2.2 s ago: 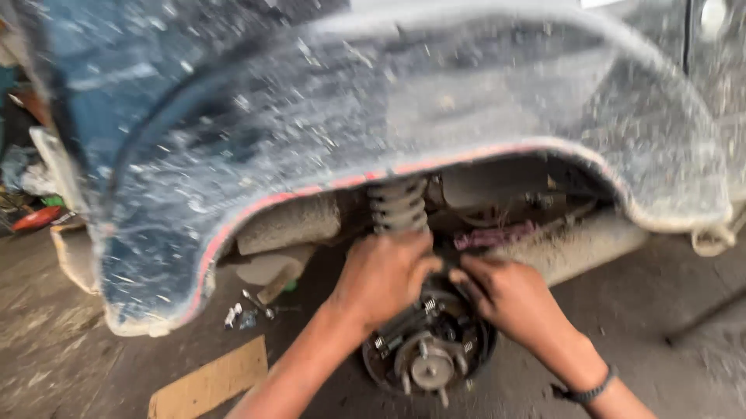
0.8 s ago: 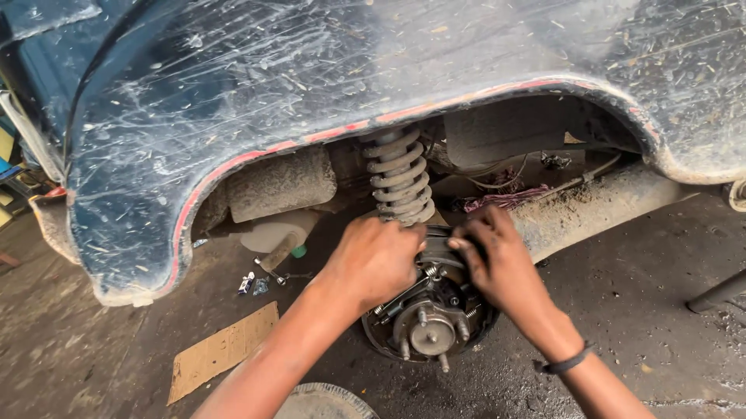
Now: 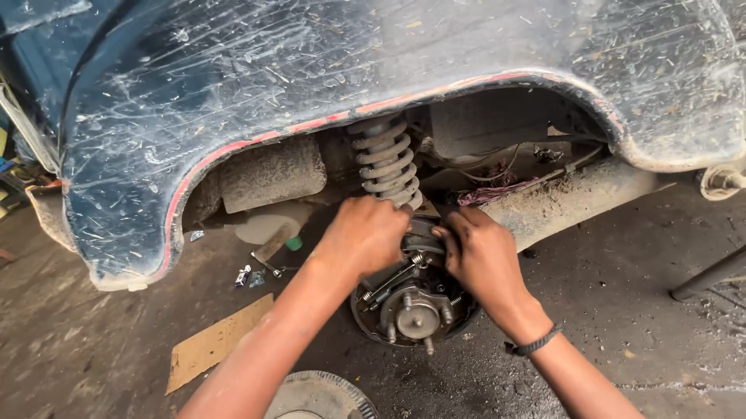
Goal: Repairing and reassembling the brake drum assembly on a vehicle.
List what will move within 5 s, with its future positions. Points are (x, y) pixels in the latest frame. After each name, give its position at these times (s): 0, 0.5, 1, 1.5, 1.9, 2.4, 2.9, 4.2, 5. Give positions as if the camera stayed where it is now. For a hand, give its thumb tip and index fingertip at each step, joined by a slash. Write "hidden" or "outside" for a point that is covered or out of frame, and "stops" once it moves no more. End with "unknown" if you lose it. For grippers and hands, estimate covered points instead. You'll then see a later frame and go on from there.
flat metal file: (422, 225) (421, 220) (429, 224) (431, 218) (435, 226) (439, 226) (438, 234) (442, 226) (436, 224)
left hand: (397, 246)/(395, 230) (388, 236)/(393, 225) (413, 231)/(408, 221) (400, 231)/(402, 224) (402, 233)/(414, 216) (405, 244)/(421, 218) (398, 247)/(418, 228) (402, 238)/(418, 205) (400, 232)/(414, 205)
right hand: (442, 232)/(449, 221) (442, 230)/(445, 220) (460, 233)/(455, 219) (458, 230)/(454, 216) (454, 233)/(459, 226) (456, 229)/(463, 225) (455, 244)/(462, 236) (455, 231)/(473, 227) (449, 233)/(462, 223)

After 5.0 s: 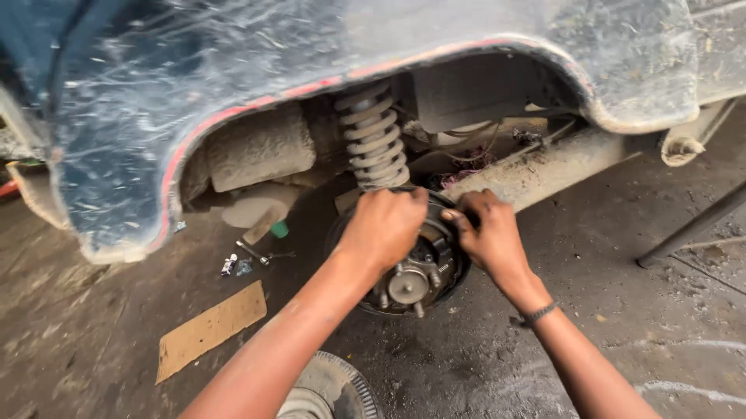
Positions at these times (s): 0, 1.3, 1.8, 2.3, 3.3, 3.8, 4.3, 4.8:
flat metal file: (435, 209) (448, 210) (437, 210) (438, 210) (427, 209) (432, 212) (447, 222) (457, 231)
left hand: (400, 217)/(413, 191) (418, 214)/(421, 212) (408, 219)/(411, 219) (408, 222)/(413, 212) (394, 211)/(401, 209) (392, 218)/(401, 212) (412, 227)/(419, 211) (429, 231)/(427, 225)
right hand: (447, 217)/(459, 208) (467, 221)/(469, 216) (456, 224)/(459, 218) (460, 223)/(461, 212) (451, 218)/(449, 210) (455, 221)/(451, 209) (458, 230)/(468, 229) (462, 243)/(468, 242)

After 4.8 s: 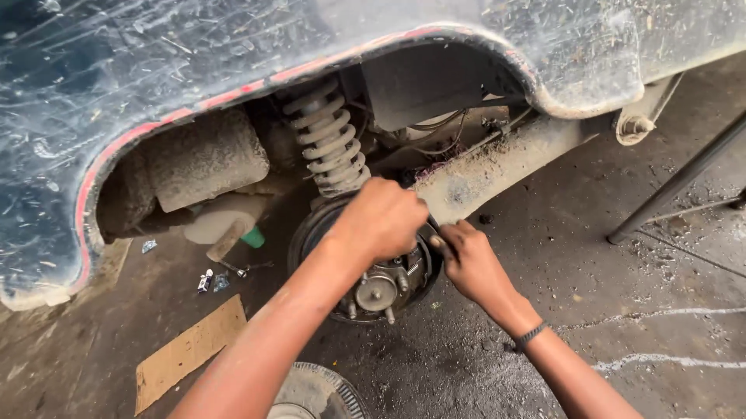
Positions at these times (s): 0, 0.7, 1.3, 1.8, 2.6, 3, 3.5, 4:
flat metal file: (429, 232) (421, 236) (424, 235) (429, 232) (482, 218) (456, 215) (449, 215) (441, 228)
left hand: (400, 233)/(398, 227) (398, 241)/(390, 236) (400, 230)/(399, 226) (413, 224)/(410, 210) (512, 268)/(471, 238) (486, 245)/(492, 246) (457, 221)/(469, 220) (444, 247)/(450, 249)
right hand: (434, 244)/(441, 241) (444, 255)/(442, 244) (444, 250)/(446, 246) (435, 249)/(450, 249) (467, 220)/(469, 207) (448, 216)/(447, 190) (449, 198)/(428, 175) (448, 216)/(446, 203)

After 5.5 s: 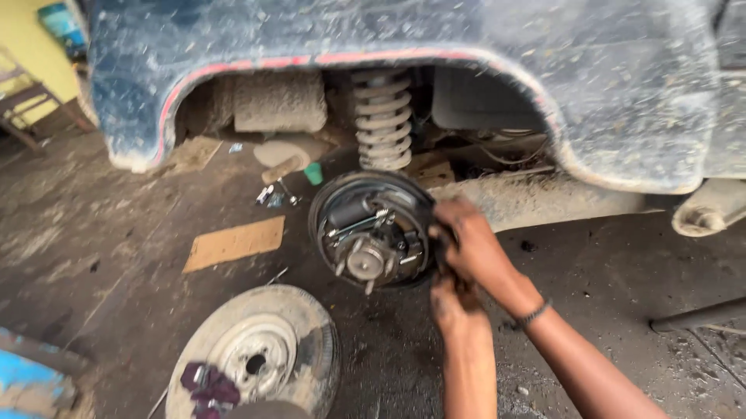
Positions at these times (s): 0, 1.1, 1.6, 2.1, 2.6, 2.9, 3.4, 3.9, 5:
flat metal file: (441, 247) (418, 213) (416, 213) (418, 221) (420, 230) (420, 229) (421, 224) (404, 214) (436, 236)
left hand: (446, 265)/(445, 252) (396, 200)/(397, 200) (394, 209)/(390, 210) (402, 208)/(408, 203) (399, 211)/(399, 209) (389, 213)/(393, 210) (388, 212)/(391, 209) (377, 215)/(380, 204) (416, 234)/(414, 232)
right hand: (438, 232)/(437, 219) (422, 222)/(430, 214) (423, 219)/(429, 215) (422, 232)/(429, 230) (425, 244)/(431, 253) (425, 242)/(432, 245) (429, 237)/(435, 243) (422, 230)/(425, 222) (440, 243)/(441, 241)

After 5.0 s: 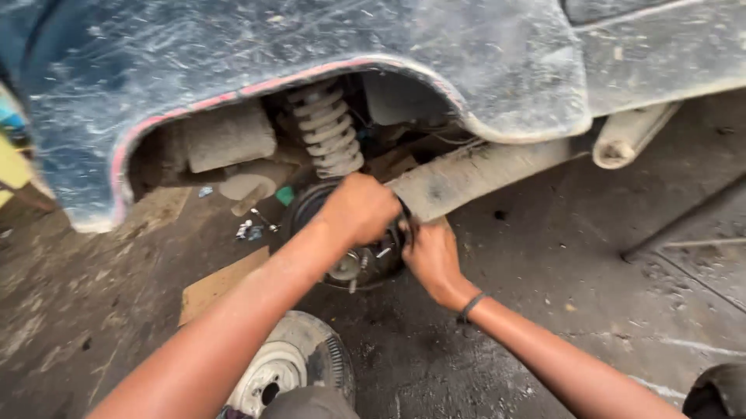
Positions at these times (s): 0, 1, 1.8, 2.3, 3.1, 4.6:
flat metal file: (401, 221) (390, 225) (386, 220) (383, 226) (384, 217) (387, 202)
left hand: (380, 224)/(379, 222) (365, 218)/(365, 215) (367, 223)/(367, 217) (356, 231)/(357, 226) (361, 226)/(360, 212) (372, 208)/(366, 194)
right hand: (407, 227)/(408, 225) (401, 240)/(402, 241) (390, 223)/(399, 223) (389, 231)/(397, 230) (395, 221)/(403, 222) (393, 202)/(404, 206)

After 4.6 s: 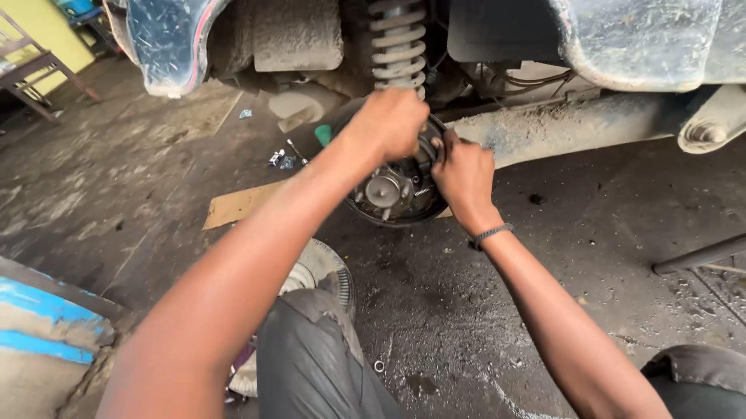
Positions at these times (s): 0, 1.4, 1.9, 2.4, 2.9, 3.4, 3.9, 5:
flat metal file: (429, 137) (424, 140) (432, 158) (438, 166) (449, 174) (454, 167) (449, 145) (454, 128)
left hand: (413, 141)/(409, 125) (395, 149)/(391, 146) (416, 161)/(407, 159) (418, 172)/(414, 169) (478, 211)/(425, 201) (461, 196)/(467, 197) (454, 163)/(460, 165) (465, 163)/(469, 161)
right hand: (435, 139)/(446, 145) (432, 148)/(438, 154) (436, 163)/(443, 171) (440, 175)/(447, 180) (455, 176)/(464, 138) (471, 167)/(457, 122) (450, 130)/(432, 102) (459, 121)/(439, 92)

